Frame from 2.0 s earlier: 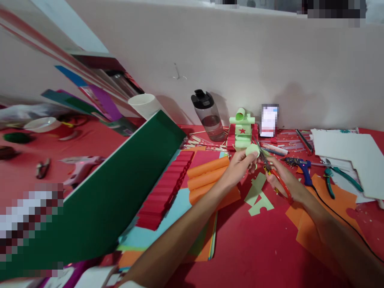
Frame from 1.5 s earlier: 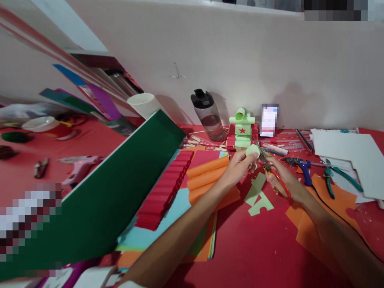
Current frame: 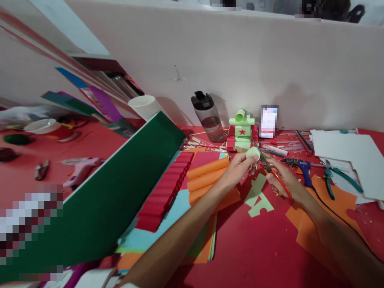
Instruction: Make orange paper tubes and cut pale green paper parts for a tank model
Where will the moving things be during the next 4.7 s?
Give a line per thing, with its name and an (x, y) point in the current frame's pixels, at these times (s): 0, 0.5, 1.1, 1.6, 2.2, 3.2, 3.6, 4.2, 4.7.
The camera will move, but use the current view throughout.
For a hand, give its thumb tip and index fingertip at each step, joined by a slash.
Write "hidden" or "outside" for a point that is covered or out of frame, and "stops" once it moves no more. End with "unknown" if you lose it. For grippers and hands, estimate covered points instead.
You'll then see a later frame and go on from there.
scissors with red and yellow handles: (272, 171) (273, 171) (275, 172) (274, 173) (275, 173) (295, 177) (297, 206) (310, 203) (306, 201)
pale green paper circle: (253, 154) (253, 157) (253, 156) (251, 156) (251, 157) (231, 144) (255, 168) hidden hidden
pale green sheet with round cutouts: hidden (244, 147) (244, 147) (243, 145) (245, 146) (269, 200) (269, 200) (269, 200) (274, 204)
left hand: (260, 156)/(252, 166) (260, 158)/(253, 170) (261, 156)/(255, 166) (260, 153)/(254, 165) (260, 155)/(253, 167) (241, 144)/(233, 157) (256, 173)/(250, 178) (256, 191)/(255, 192) (257, 197)/(263, 190)

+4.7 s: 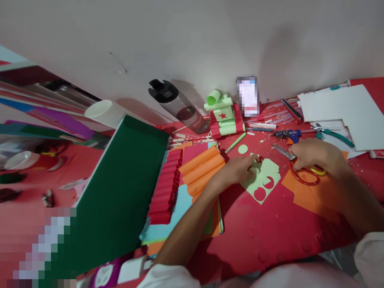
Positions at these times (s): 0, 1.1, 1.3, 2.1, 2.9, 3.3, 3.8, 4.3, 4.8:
pale green sheet with round cutouts: (263, 178) (265, 151) (266, 147) (270, 155) (269, 167) (261, 166) (270, 162) (275, 156) (276, 156)
left hand: (252, 174)/(257, 166) (237, 151)/(243, 156) (243, 155)/(252, 157) (256, 153)/(245, 149) (255, 180)/(253, 182) (265, 186)/(271, 180) (254, 159)/(251, 155) (249, 152)/(249, 153) (251, 149)/(250, 152)
right hand: (297, 167)/(298, 163) (274, 142)/(258, 138) (266, 144)/(258, 125) (262, 153)/(251, 129) (263, 162)/(261, 159) (258, 161)/(257, 161) (260, 157)/(263, 155) (263, 150)/(267, 149) (264, 148)/(267, 149)

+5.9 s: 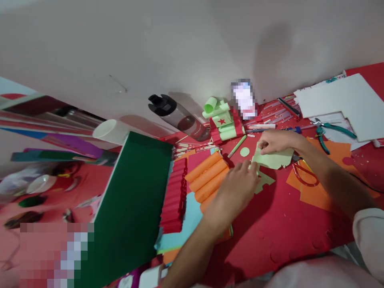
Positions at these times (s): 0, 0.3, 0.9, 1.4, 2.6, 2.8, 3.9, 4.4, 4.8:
pale green sheet with round cutouts: (273, 159) (267, 166) (266, 164) (261, 161) stops
light green pen: (238, 146) (238, 146) (238, 146) (238, 146) (232, 152) (235, 147) (263, 155) (267, 156) (271, 155)
left hand: (258, 178)/(257, 169) (272, 189)/(266, 170) (279, 185)/(265, 168) (274, 181)/(267, 176) (275, 180)/(270, 173) (276, 179)/(267, 171) (271, 181)/(264, 175) (268, 185)/(264, 173) (270, 188)/(264, 176)
right hand: (263, 154)/(269, 152) (260, 159)/(264, 159) (256, 154)/(253, 156) unknown

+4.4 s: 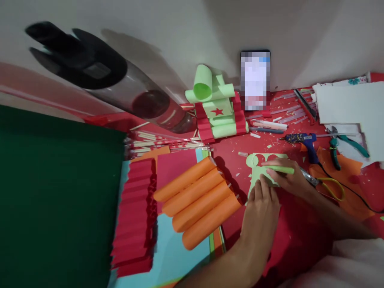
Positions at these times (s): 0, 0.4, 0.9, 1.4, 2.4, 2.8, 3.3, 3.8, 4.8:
left hand: (271, 200)/(267, 183) (274, 203)/(267, 187) (271, 205)/(268, 189) (273, 205)/(270, 188) (269, 198)/(267, 185) (270, 200)/(266, 184) (268, 201)/(267, 186) (259, 196)/(265, 190) (257, 191)/(259, 200)
right hand: (268, 169)/(261, 168) (269, 170)/(269, 171) (266, 169)/(268, 169) (266, 167)/(267, 169) (267, 171)/(270, 172) (268, 172)/(271, 174) (269, 173)/(271, 174) (271, 174)/(271, 176) (270, 176)/(273, 177)

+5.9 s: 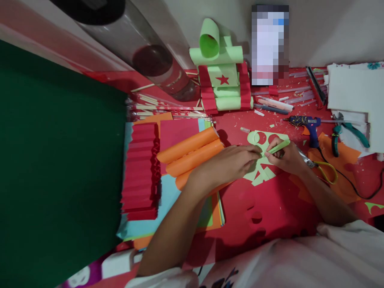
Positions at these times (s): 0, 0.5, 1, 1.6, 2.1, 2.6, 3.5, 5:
light green pen: (278, 147) (277, 149) (275, 150) (275, 150) (275, 152) (276, 153) (278, 149) (267, 147)
left hand: (249, 162)/(263, 164) (248, 162)/(263, 163) (250, 162)/(265, 164) (251, 160)/(264, 163) (250, 161)/(261, 165) (247, 163)/(254, 163) (267, 169)/(269, 155) (272, 172)/(270, 160)
right hand: (267, 154)/(270, 155) (266, 155)/(269, 158) (264, 155)/(266, 158) (263, 156)/(264, 159) (264, 157)/(264, 159) (264, 158)/(263, 159) (266, 148)/(261, 147) (259, 152)/(260, 155)

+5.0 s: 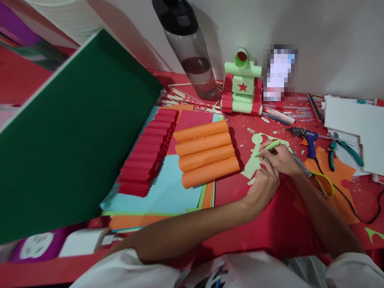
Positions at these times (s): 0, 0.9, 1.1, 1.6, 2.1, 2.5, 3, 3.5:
light green pen: (268, 148) (268, 147) (269, 146) (269, 147) (272, 144) (273, 143) stops
right hand: (260, 150)/(260, 155) (260, 150)/(258, 152) (260, 149)/(258, 151) (260, 149)/(259, 152) (261, 147)/(261, 148) (262, 145)/(262, 147) (263, 144)/(263, 147) (266, 141)/(265, 145)

